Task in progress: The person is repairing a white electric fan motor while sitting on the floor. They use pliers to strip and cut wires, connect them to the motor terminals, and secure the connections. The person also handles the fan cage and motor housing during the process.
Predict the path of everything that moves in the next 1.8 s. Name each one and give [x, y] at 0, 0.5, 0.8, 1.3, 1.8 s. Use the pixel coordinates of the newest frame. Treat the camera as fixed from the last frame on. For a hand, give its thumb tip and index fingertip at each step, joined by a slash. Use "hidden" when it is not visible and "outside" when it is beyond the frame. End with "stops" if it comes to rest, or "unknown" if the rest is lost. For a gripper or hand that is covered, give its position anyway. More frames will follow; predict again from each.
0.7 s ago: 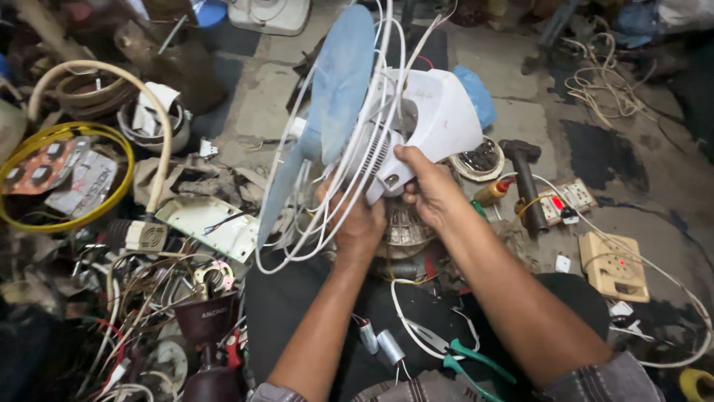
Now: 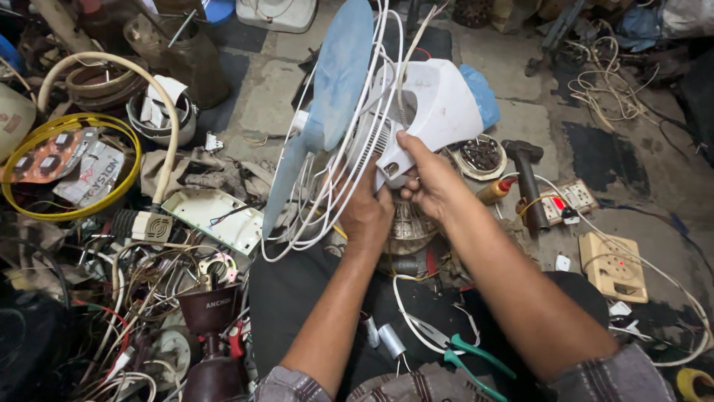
white electric fan with blue blades and wire cage: [374, 125] [367, 120] [369, 122] [384, 127] [398, 131]
left hand: [382, 185]/[373, 153] [389, 178]/[377, 160] [386, 177]/[382, 162] [403, 177]/[399, 161] [408, 179]/[406, 166]
right hand: [403, 136]/[398, 153] [395, 134]/[393, 158] [399, 135]/[397, 153] [422, 151]/[420, 161] [434, 150]/[426, 160]

